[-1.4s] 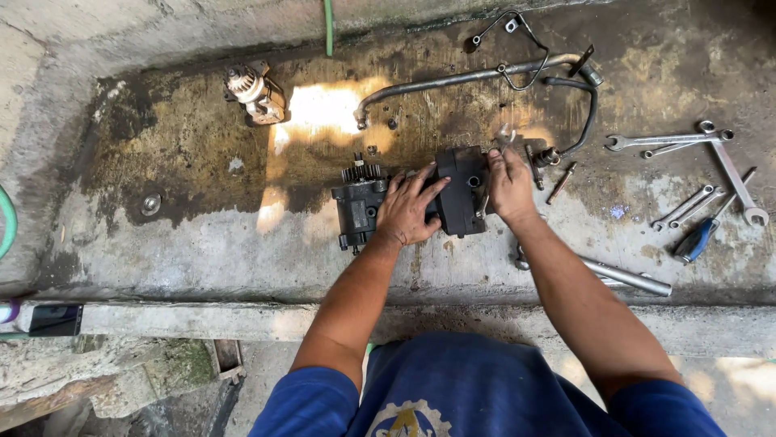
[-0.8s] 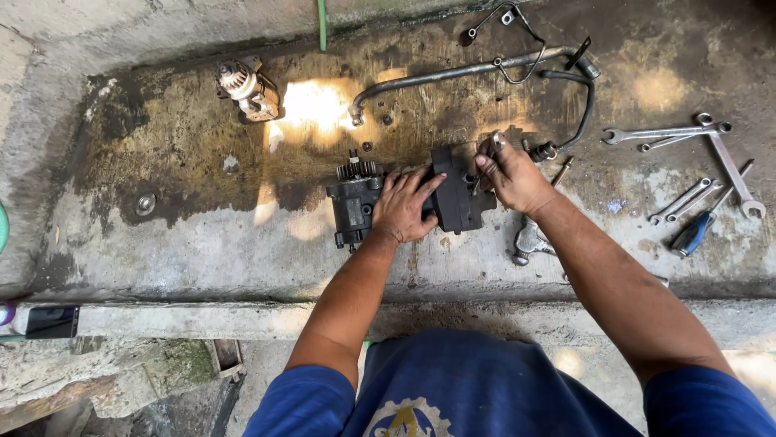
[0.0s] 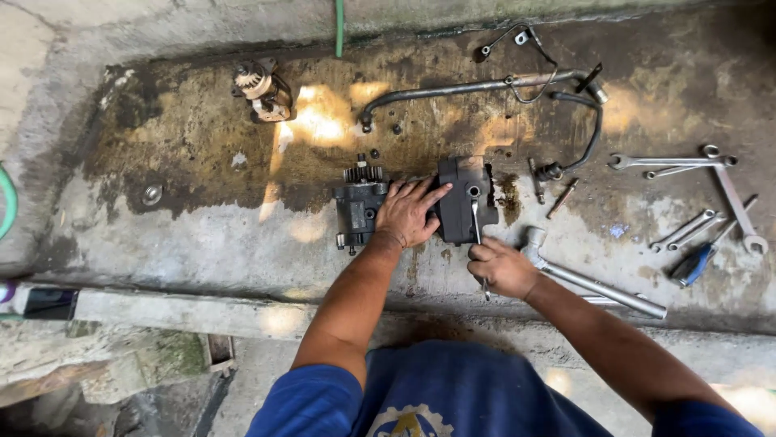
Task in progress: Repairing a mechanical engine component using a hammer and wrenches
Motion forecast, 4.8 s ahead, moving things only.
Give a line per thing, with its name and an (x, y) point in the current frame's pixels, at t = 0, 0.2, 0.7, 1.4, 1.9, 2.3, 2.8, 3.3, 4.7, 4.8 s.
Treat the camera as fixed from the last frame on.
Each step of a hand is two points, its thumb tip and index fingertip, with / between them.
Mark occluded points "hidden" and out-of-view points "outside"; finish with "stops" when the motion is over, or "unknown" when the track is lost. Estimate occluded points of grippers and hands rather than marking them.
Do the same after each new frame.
silver combination wrench: (479, 242) (485, 244) (508, 237) (486, 235) (540, 292) stops
left hand: (431, 213)/(447, 179) (430, 217)/(445, 182) (432, 218)/(446, 183) (434, 212)/(449, 178) (479, 182)/(479, 177) (475, 187)/(479, 170) (482, 182)/(486, 173) (489, 184)/(492, 170) (483, 184)/(487, 174) (480, 184)/(487, 172)
right hand: (481, 269)/(472, 261) (471, 261)/(483, 257) (487, 243)/(491, 243) (491, 267)/(482, 259) (512, 307)/(525, 306) stops

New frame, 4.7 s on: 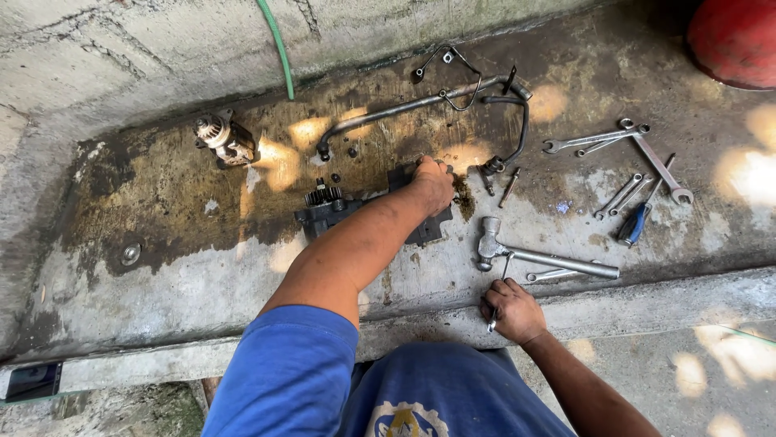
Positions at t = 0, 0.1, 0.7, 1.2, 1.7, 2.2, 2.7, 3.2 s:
left hand: (433, 197)/(436, 188) (431, 197)/(436, 186) (430, 201)/(438, 190) (432, 201)/(438, 187) (430, 204)/(436, 191) (433, 201)/(438, 188) (434, 202)/(438, 191) (429, 213)/(432, 192)

